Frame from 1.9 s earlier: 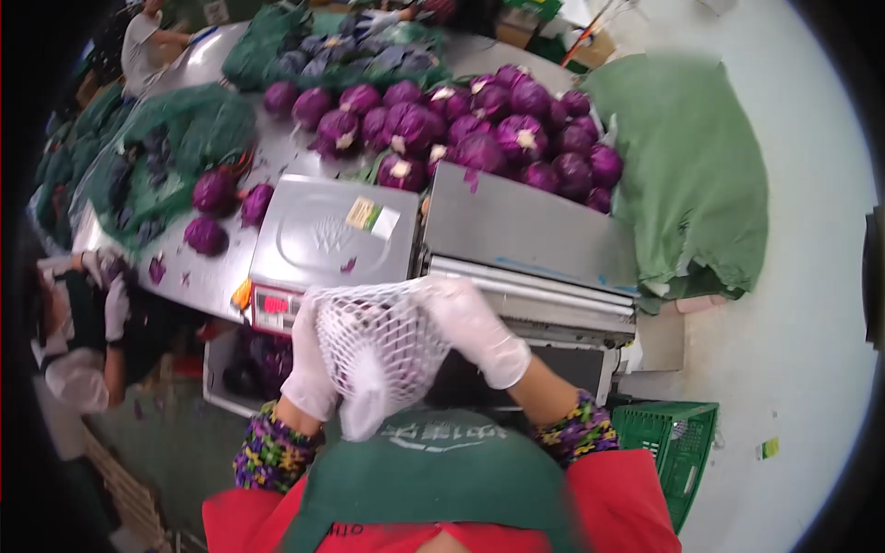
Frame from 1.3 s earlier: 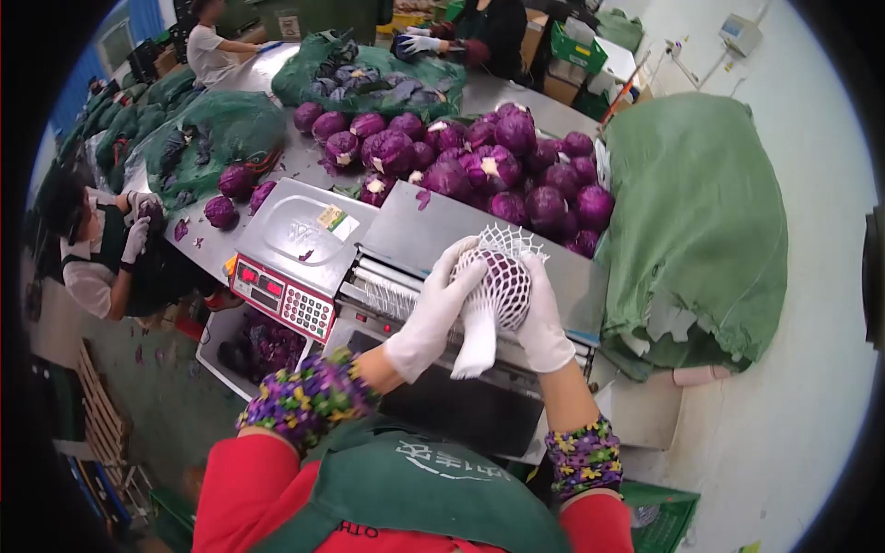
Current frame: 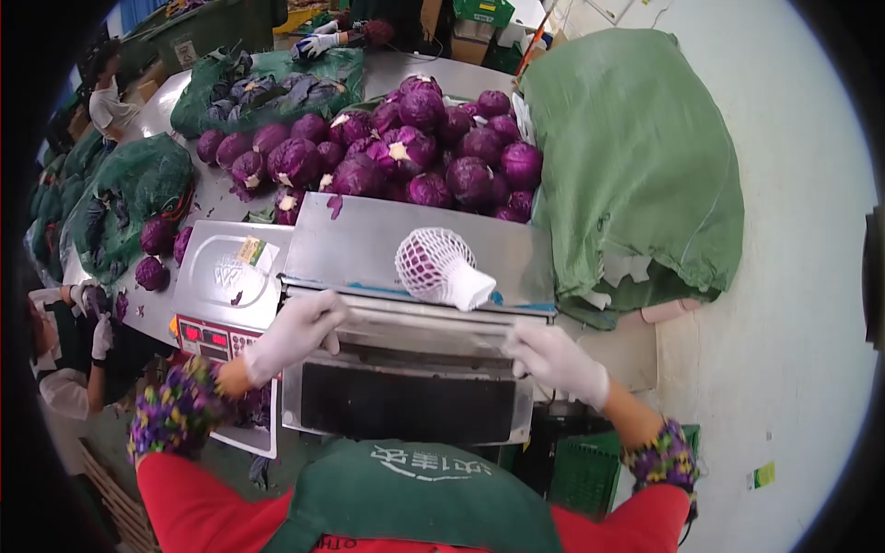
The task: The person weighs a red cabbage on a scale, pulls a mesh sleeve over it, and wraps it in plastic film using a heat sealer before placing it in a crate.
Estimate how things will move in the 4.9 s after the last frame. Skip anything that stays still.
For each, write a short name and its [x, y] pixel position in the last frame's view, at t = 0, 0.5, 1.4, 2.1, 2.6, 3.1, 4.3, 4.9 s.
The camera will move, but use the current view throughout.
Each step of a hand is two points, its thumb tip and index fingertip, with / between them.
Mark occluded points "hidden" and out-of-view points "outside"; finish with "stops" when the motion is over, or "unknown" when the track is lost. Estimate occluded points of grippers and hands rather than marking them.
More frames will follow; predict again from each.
red cabbage: [433, 264] [438, 250] [426, 412] [449, 465] [404, 508] [604, 519] hidden hidden
white foam mesh sleeve: [440, 268] [442, 249] [426, 412] [449, 465] [404, 509] [603, 519] hidden hidden
clear plastic film: [426, 329] [435, 267] [418, 415] [449, 465] [406, 504] [604, 519] hidden hidden
white foam mesh sleeve: hidden hidden hidden hidden hidden hidden [366, 400] [291, 192]
left hand: [344, 317]/[348, 324] [432, 273]/[431, 216] [347, 421]/[348, 419] [428, 470]/[435, 457] [406, 467]/[412, 467] [597, 444]/[626, 423] [328, 319]/[324, 287] [267, 195]/[278, 194]
right hand: [514, 346]/[513, 347] [459, 278]/[462, 227] [493, 434]/[478, 434] [453, 454]/[447, 454] [413, 450]/[403, 451] [637, 528]/[623, 495] [362, 330]/[350, 335] [294, 152]/[300, 148]

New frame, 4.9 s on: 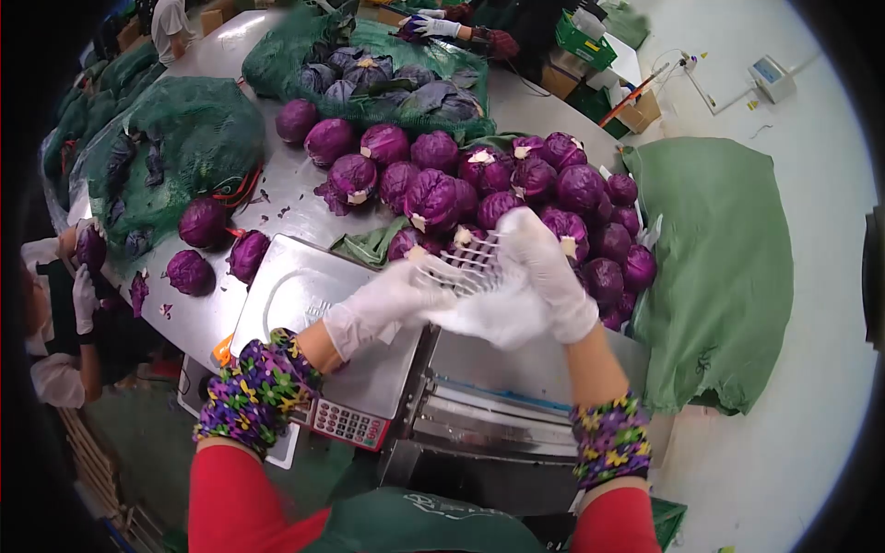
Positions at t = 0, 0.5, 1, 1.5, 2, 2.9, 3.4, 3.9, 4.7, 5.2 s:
red cabbage: [433, 200] [402, 227] [324, 293] [324, 293] [326, 335] [450, 441] [332, 306] [320, 342] [545, 367] [577, 388]
white foam mesh sleeve: [481, 288] [403, 207] [293, 348] [281, 403] [301, 375] [460, 503] [332, 328] [324, 350] [546, 381] [584, 404]
left hand: [438, 273]/[442, 269] [355, 207]/[366, 203] [252, 361]/[252, 349] [288, 411]/[297, 402] [249, 392]/[257, 382] [329, 485]/[319, 423] [299, 291]/[297, 274] [176, 330]/[179, 308] [540, 355]/[526, 329] [518, 418]/[540, 389]
right hand: [499, 237]/[495, 225] [419, 186]/[416, 194] [316, 319]/[318, 307] [248, 349]/[237, 326] [328, 357]/[331, 340] [495, 464]/[431, 458] [345, 279]/[345, 267] [371, 304]/[391, 262] [583, 353]/[570, 325] [631, 428]/[646, 400]

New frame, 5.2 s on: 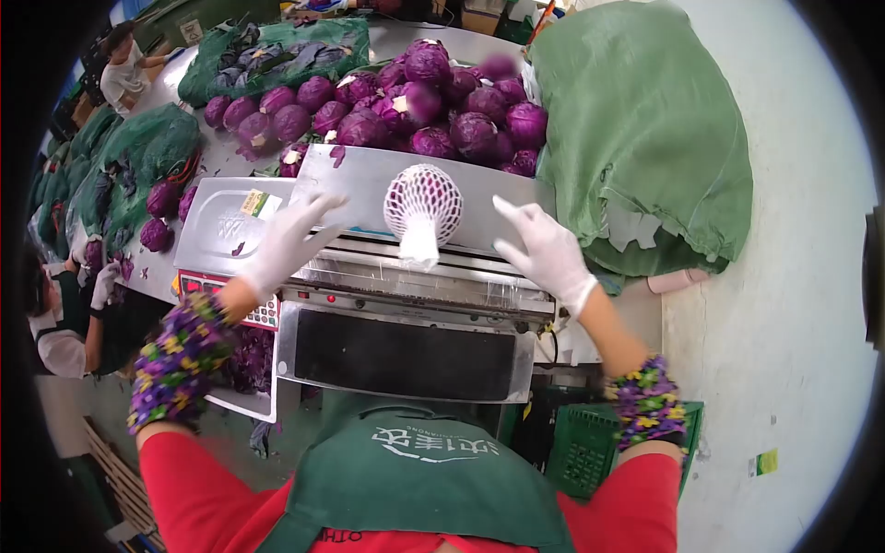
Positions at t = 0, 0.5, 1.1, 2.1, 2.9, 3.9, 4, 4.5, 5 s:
red cabbage: [423, 205] [423, 205] [380, 178] [392, 354] [419, 436] [418, 472] [501, 482] hidden hidden
white foam mesh sleeve: [422, 212] [422, 212] [373, 173] [387, 351] [418, 436] [426, 479] [510, 489] hidden hidden
clear plastic film: hidden [383, 248] [350, 166] [384, 351] [418, 435] [482, 524] [564, 528] hidden hidden
left hand: [335, 232]/[343, 195] [316, 246]/[322, 254] [351, 184]/[357, 149] [311, 337]/[324, 351] [408, 418]/[414, 410] [373, 381]/[408, 394] [457, 398]/[481, 397] [553, 426]/[556, 412] [188, 303]/[193, 290]
right hand: [501, 243]/[500, 201] [492, 285]/[492, 287] [392, 184]/[387, 140] [480, 385]/[475, 390] [425, 412]/[427, 408] [460, 461]/[443, 436] [521, 483]/[520, 440] [637, 431]/[630, 422] [672, 366]/[694, 344]

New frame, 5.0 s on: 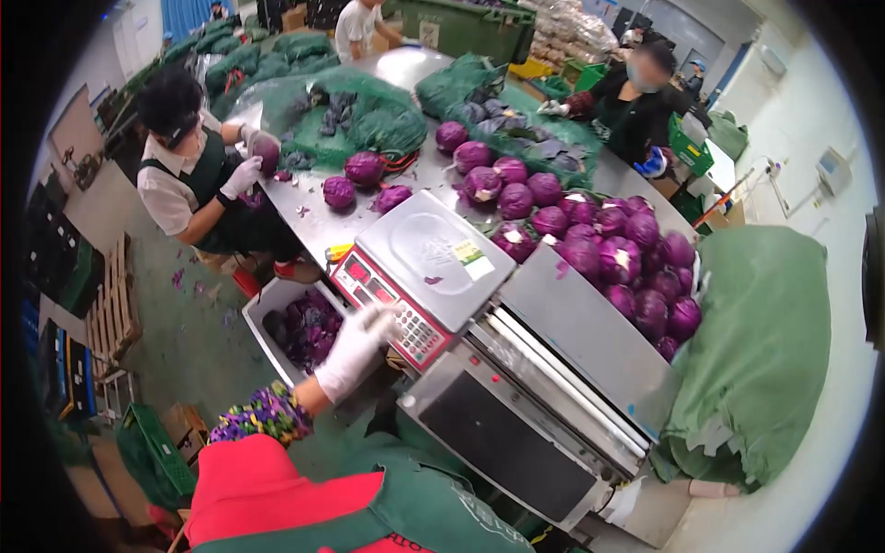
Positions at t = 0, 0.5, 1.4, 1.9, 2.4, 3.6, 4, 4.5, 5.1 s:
small red cabbage: [339, 192] [342, 186] [508, 235] [629, 366] [629, 370] [623, 358] [623, 358] [600, 357] [542, 445]
small red cabbage: [393, 199] [393, 199] [573, 291] [635, 380] [635, 379] [635, 379] [635, 379] [624, 380] [572, 482]
white foam mesh sleeve: hidden hidden hidden hidden hidden [549, 482] [607, 479] [615, 362] [558, 466]
left hand: [375, 294]/[384, 286] [348, 200]/[343, 167] [506, 265]/[525, 216] [616, 386]/[650, 343] [619, 398]/[647, 362] [621, 417]/[621, 417] [576, 462]/[576, 464] [593, 320]/[587, 326] [537, 404]/[549, 419]
right hand: [703, 537]/[721, 528] [390, 196]/[401, 164] [561, 314]/[580, 245] [633, 402]/[656, 341] [702, 443]/[700, 446] [618, 436]/[624, 416] [638, 450]/[633, 439] [651, 366]/[635, 376] [599, 450]/[570, 446]

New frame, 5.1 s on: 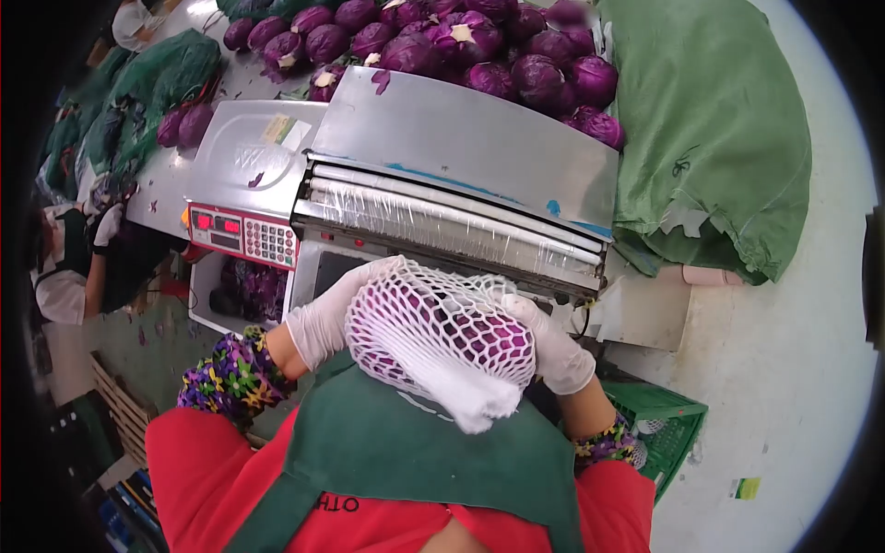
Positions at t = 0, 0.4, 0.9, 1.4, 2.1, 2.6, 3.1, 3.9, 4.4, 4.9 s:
small red cabbage: [391, 325] [393, 352] [423, 263] [450, 146] [432, 138] [455, 131] [439, 152] [419, 316] [398, 317] [410, 368]
small red cabbage: [487, 343] [481, 366] [516, 277] [520, 170] [514, 165] [514, 136] [528, 172] [488, 319] [469, 332] [472, 377]
white foam mesh sleeve: [440, 339] [437, 353] [470, 274] [485, 157] [467, 143] [480, 130] [475, 155] [448, 320] [431, 326] [441, 373]
clear plastic film: hidden hidden hidden hidden [453, 212] [472, 138] [473, 160] [434, 299] [431, 325] [441, 373]
left hand: [392, 261]/[415, 274] [395, 308]/[418, 302] [421, 307]/[409, 185] [423, 161]/[430, 103] [342, 171]/[350, 171] [431, 149]/[446, 85] [413, 136]/[444, 63] [416, 322]/[454, 280] [342, 320]/[344, 307] [365, 359]/[368, 360]
right hand: [496, 295]/[458, 299] [478, 325]/[459, 299] [506, 304]/[560, 225] [563, 195]/[553, 137] [602, 240]/[601, 240] [524, 177]/[544, 113] [568, 170]/[565, 152] [512, 323]/[507, 290] [519, 347]/[509, 350] [499, 380]/[490, 383]

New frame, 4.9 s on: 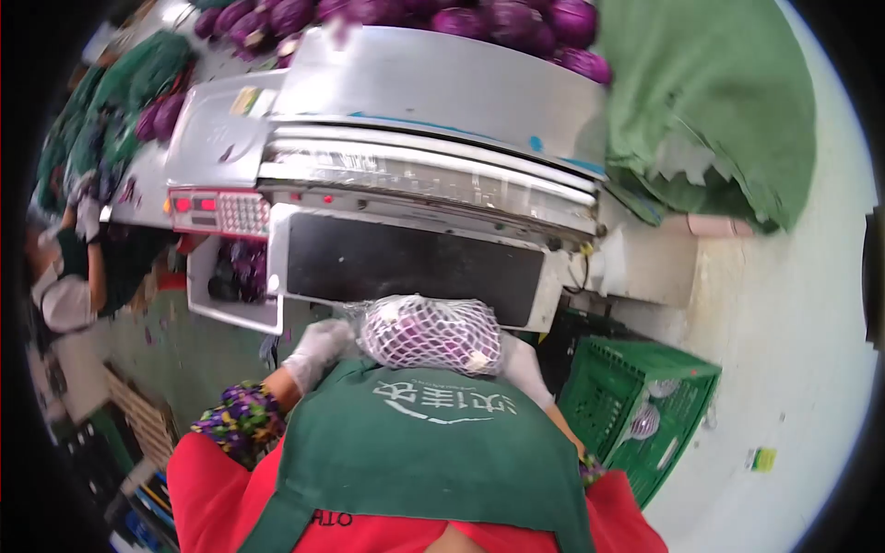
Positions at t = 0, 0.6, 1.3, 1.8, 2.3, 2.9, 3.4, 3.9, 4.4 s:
red cabbage: hidden [664, 462] [640, 399] [669, 414] [669, 414] hidden hidden hidden hidden
white foam mesh sleeve: hidden [664, 462] [640, 399] [669, 414] [669, 414] hidden hidden hidden hidden
clear plastic film: hidden [664, 462] [640, 399] [669, 414] [669, 414] hidden hidden hidden hidden
small red cabbage: [397, 332] [380, 378] [564, 450] [658, 449] [593, 401] hidden hidden hidden hidden
small red cabbage: [465, 339] [453, 410] [605, 458] [659, 459] [602, 369] hidden hidden hidden hidden
white foam mesh sleeve: [430, 335] [424, 401] [590, 456] [665, 460] [602, 389] hidden hidden hidden hidden
clear plastic film: [430, 335] [423, 401] [590, 456] [665, 460] [602, 388] hidden hidden hidden hidden
red cabbage: [170, 118] [170, 118] [170, 118] [170, 118] [170, 118] [170, 118] [168, 110] [161, 94] [225, 102]
left hand: [349, 325]/[353, 326] [406, 303]/[429, 302] [616, 465]/[595, 410] [681, 453]/[681, 426] [661, 434]/[670, 419] [377, 303]/[383, 276] [180, 104]/[149, 113] [178, 104]/[147, 88] [224, 120]/[201, 82]
right hand: [495, 340]/[484, 344] [533, 410]/[486, 376] [645, 397]/[646, 395] [675, 436]/[678, 407] [609, 404]/[615, 389] [709, 399]/[713, 387] [614, 220]/[624, 208] [611, 180]/[612, 166] [671, 194]/[670, 194]

